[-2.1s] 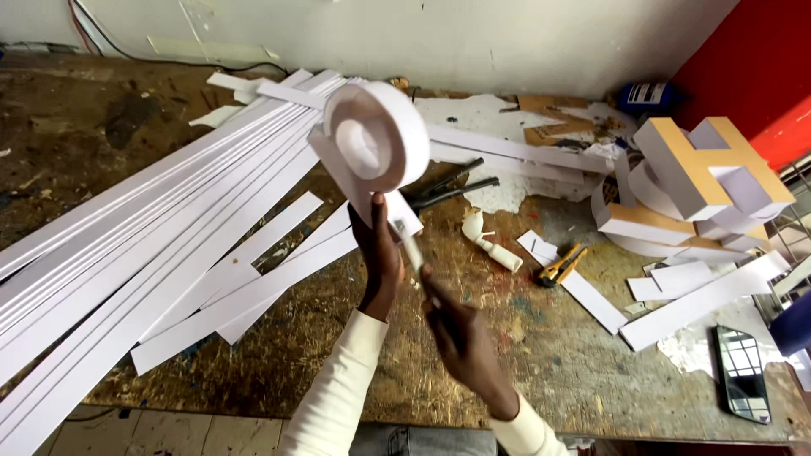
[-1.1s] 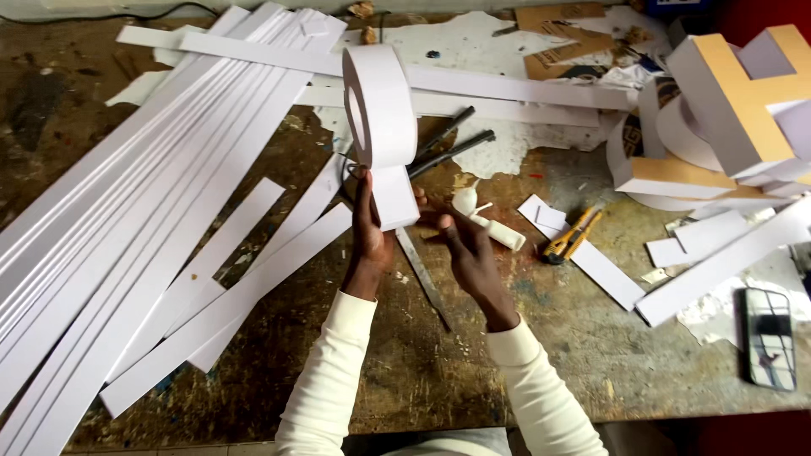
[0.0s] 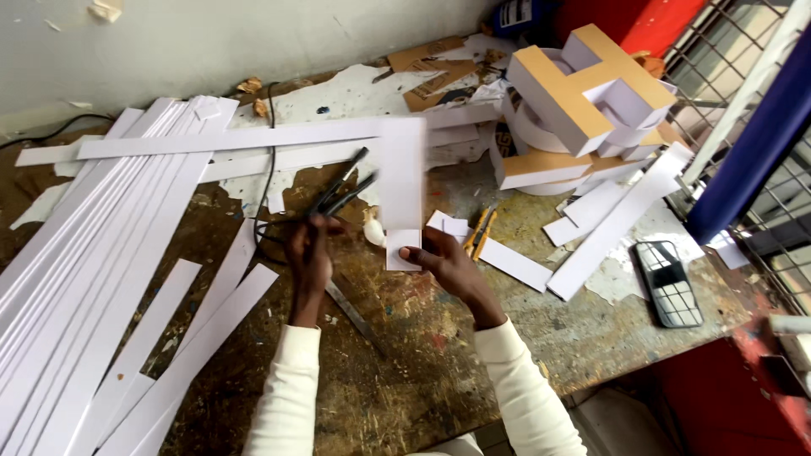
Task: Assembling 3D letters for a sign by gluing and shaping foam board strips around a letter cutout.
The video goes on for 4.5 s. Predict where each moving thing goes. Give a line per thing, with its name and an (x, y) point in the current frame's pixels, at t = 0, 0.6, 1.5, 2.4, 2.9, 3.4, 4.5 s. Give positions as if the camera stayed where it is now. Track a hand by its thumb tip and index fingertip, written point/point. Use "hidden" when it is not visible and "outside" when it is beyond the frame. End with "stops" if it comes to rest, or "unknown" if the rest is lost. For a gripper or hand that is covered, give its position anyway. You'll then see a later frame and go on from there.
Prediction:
3D letter q with white sides and tan face: (403, 190) (516, 118) (606, 58) stops
flat white W cutout with brown backing paper: (433, 73) (433, 73) (433, 73) (433, 73) (433, 73) (432, 19) (362, 168)
left hand: (324, 218)/(342, 231) (439, 169)/(442, 147) (469, 188)/(473, 169) (420, 110)/(413, 99) (435, 107)/(420, 84) (418, 65)/(410, 57) (318, 215)/(322, 195)
right hand: (397, 252)/(407, 254) (546, 172)/(558, 157) (478, 162)/(484, 137) (423, 159)/(430, 123) (422, 152)/(429, 124) (415, 143)/(431, 100) (410, 188)/(410, 168)

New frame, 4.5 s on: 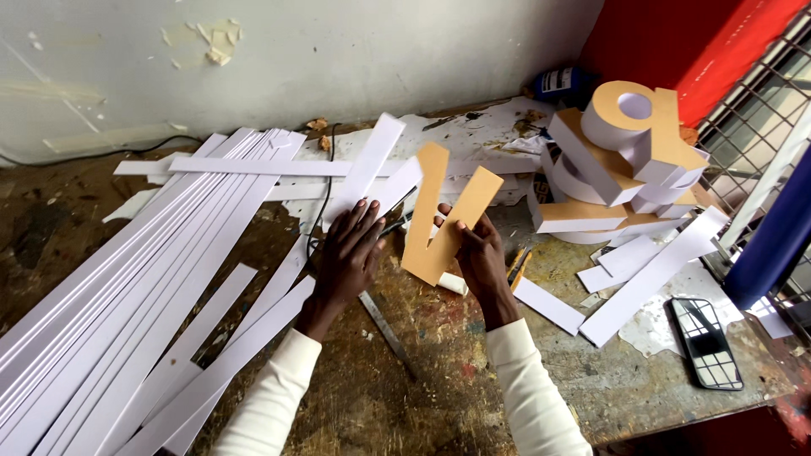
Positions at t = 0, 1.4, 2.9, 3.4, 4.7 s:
flat white W cutout with brown backing paper: (418, 200) (381, 241) (355, 267) (365, 295) (364, 310)
left hand: (377, 236)/(382, 219) (353, 272)/(323, 218) (381, 258)/(397, 252) (388, 276)/(393, 246) (386, 302)/(393, 277)
right hand: (457, 223)/(458, 206) (435, 268)/(439, 250) (380, 231)/(380, 225) (392, 244)/(389, 246) (395, 266)/(391, 263)

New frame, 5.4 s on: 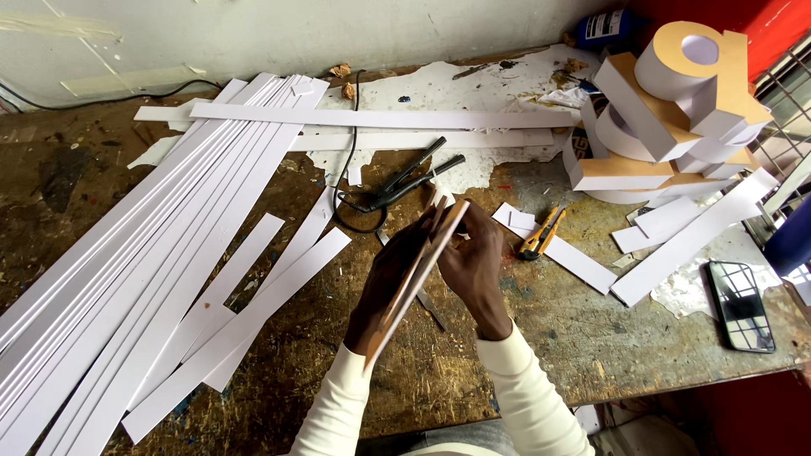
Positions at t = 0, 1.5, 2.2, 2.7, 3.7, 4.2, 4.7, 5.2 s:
flat white W cutout with brown backing paper: (416, 276) (360, 239) (340, 236) (324, 235) (307, 235) (324, 248) (333, 245) (318, 223)
left hand: (424, 256)/(430, 224) (379, 238)/(387, 237) (339, 218)/(369, 202) (315, 220)/(339, 195) (295, 240)/(337, 200) (306, 247)/(357, 213) (324, 245)/(365, 215) (315, 229)/(345, 200)
right hand: (432, 220)/(432, 221) (395, 228)/(382, 212) (387, 258)/(381, 256) (417, 252)/(413, 248) (351, 289)/(337, 273) (366, 298)/(355, 291) (368, 293)/(358, 286) (355, 271)/(347, 267)

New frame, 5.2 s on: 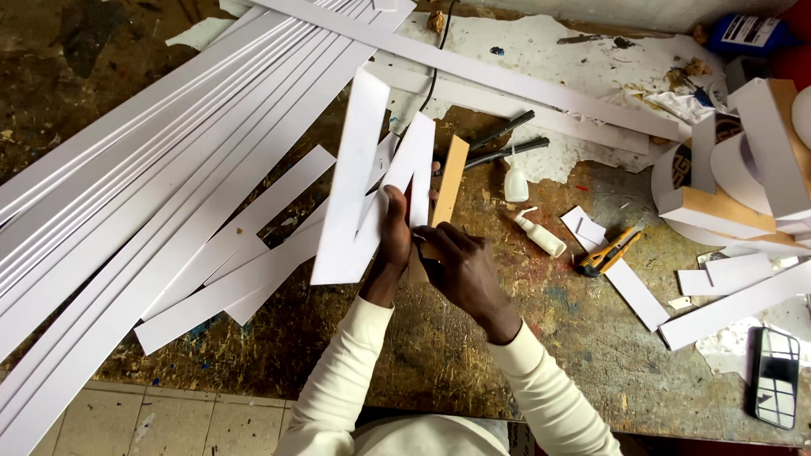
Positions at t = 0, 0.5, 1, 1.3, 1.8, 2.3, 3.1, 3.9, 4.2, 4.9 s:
flat white W cutout with brown backing paper: (393, 184) (427, 169) (447, 171) (459, 167) (463, 190) (460, 200) (442, 153) (470, 140) (500, 155) (496, 162)
left hand: (391, 191)/(423, 162) (425, 166)/(468, 150) (436, 151)/(458, 146) (500, 186)/(492, 155) (488, 210)/(487, 166) (482, 242)/(479, 196) (476, 182)/(467, 139) (497, 175)/(490, 134) (512, 196)/(516, 160) (503, 209)/(516, 174)
right hand: (421, 248)/(416, 243) (445, 238)/(444, 228) (477, 255)/(475, 236) (487, 249)/(487, 247) (500, 266)/(498, 266) (528, 256)/(530, 251) (469, 264)/(485, 239) (491, 242)/(492, 239) (496, 256)/(491, 252) (473, 270)/(477, 266)

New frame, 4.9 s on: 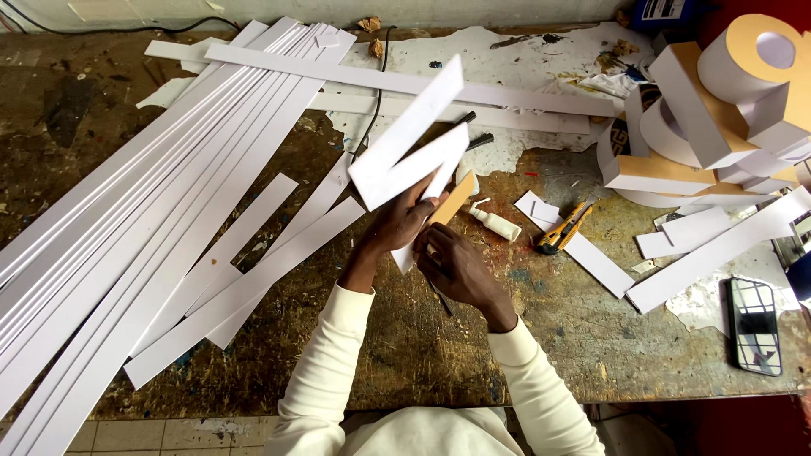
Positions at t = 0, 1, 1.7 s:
flat white W cutout with brown backing paper: (421, 158) (468, 182) (442, 177)
left hand: (437, 200)/(446, 167) (409, 218)/(418, 233) (373, 188)/(392, 170)
right hand: (416, 260)/(420, 256) (432, 242)/(430, 231) (406, 223)/(412, 236)

